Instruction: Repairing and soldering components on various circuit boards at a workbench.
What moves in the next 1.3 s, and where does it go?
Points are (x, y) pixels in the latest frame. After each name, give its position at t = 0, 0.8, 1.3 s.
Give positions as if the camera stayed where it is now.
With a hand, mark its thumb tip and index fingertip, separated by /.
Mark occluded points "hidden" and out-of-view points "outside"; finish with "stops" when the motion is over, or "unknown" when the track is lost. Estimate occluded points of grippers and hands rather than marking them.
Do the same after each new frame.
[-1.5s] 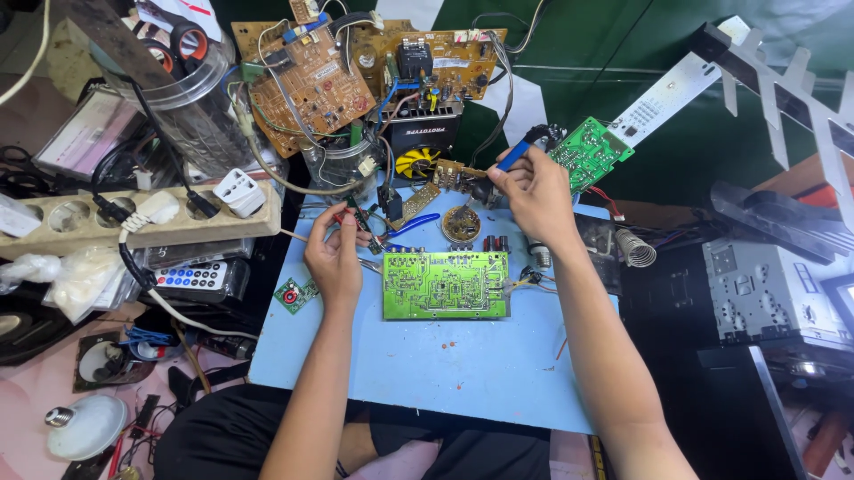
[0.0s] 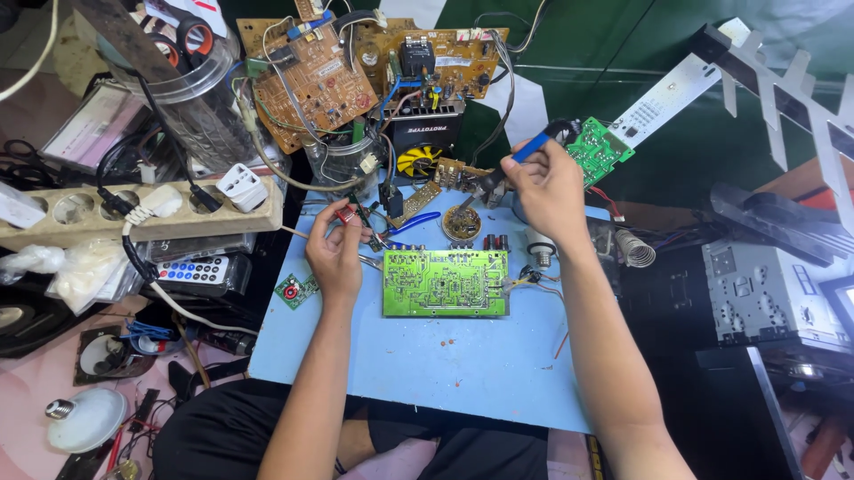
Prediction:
blue soldering iron: (514, 163) (501, 170) (498, 174)
red solder wire spool: (347, 215) (360, 219) (369, 218)
left hand: (356, 218)/(349, 202) (384, 227)/(360, 201) (384, 230)/(369, 201)
right hand: (507, 162)/(516, 153) (499, 168)/(501, 157) (494, 180)/(499, 157)

